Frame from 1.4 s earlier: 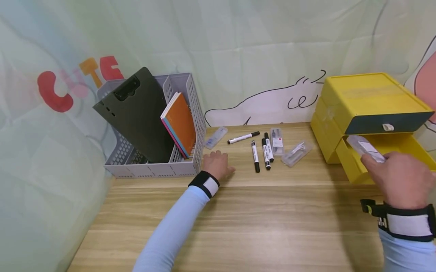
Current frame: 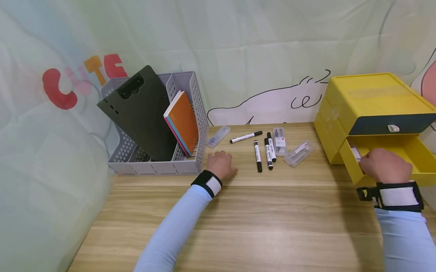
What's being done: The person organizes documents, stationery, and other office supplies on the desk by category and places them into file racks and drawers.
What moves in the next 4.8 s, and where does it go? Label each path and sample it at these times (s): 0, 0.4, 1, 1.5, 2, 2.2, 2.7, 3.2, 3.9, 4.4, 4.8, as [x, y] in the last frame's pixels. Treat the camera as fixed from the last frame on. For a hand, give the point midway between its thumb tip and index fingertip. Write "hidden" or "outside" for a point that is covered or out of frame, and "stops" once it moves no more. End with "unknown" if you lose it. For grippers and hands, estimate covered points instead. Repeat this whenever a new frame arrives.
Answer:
clear plastic compass case: [299, 153] [299, 153] [299, 153] [294, 156] [292, 162] [293, 164] [295, 166] [299, 161] [320, 146] [354, 146] [375, 147]
right hand: [357, 168] [350, 158] [300, 158] [290, 151] [291, 161] [294, 164] [293, 176] [293, 171] [314, 161] [347, 157] [371, 156]

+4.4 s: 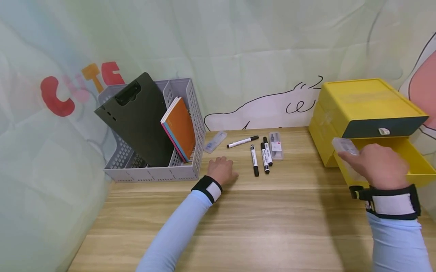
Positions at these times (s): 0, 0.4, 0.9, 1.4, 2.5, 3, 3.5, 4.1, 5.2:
clear plastic compass case: [347, 149] [366, 149] [367, 151] [362, 154] [365, 159] stops
clear case with blue contents: [215, 141] [215, 141] [215, 141] [215, 141] [217, 140] [216, 142] [218, 147] [218, 148] [265, 168]
left hand: [226, 169] [225, 169] [224, 170] [223, 169] [211, 158] [213, 157] [209, 157] [206, 157] [244, 166]
right hand: [341, 159] [363, 158] [359, 141] [359, 167] [313, 160] [284, 183] [278, 182] [276, 183] [266, 171]

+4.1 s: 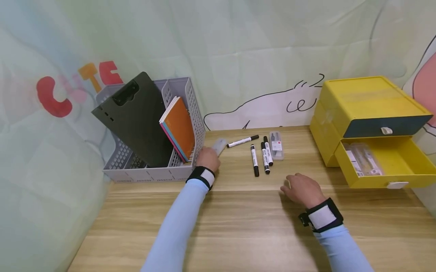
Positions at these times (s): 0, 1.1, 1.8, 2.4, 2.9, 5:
clear case with blue contents: [218, 148] [265, 169] [265, 178] [276, 175] [293, 162] hidden
left hand: [206, 157] [244, 167] [249, 173] [228, 163] [222, 164] [222, 167]
right hand: [276, 184] [266, 171] [266, 181] [276, 180] [293, 169] unknown

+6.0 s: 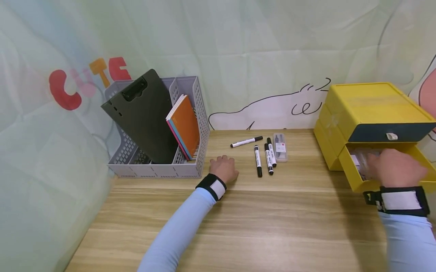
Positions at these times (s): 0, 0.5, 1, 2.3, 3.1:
clear case with white and red label: [281, 147] [281, 147] [281, 147] [285, 152] [297, 154]
right hand: [366, 153] [328, 146] [288, 153] [281, 164] [293, 168]

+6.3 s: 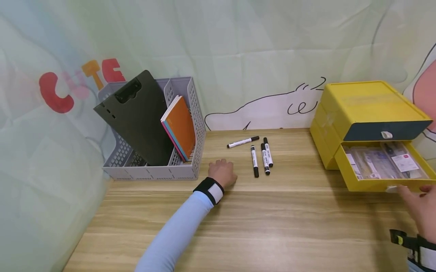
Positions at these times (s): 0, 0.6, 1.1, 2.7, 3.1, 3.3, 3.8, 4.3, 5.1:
yellow drawer with white handle: [386, 166] [379, 155] [372, 151] [371, 147] stops
white marker with black cap: [243, 141] [243, 141] [243, 141] [243, 141] [243, 141] [243, 141] [243, 141] [244, 141] [237, 149]
right hand: [401, 184] [374, 171] [361, 155] [368, 203] unknown

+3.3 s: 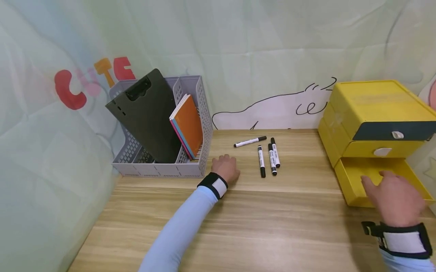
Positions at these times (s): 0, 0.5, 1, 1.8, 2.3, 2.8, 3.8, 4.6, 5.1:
white marker with black cap: [250, 141] [250, 141] [251, 141] [244, 148] [254, 150] [284, 162] [301, 167] [341, 169] [356, 173]
left hand: [227, 167] [228, 158] [232, 145] [227, 155] [237, 162] [264, 174] [254, 172] [233, 166] [233, 167]
right hand: [363, 179] [299, 173] [290, 174] [291, 175] [288, 174] [278, 171] [291, 165] [330, 175] [349, 183]

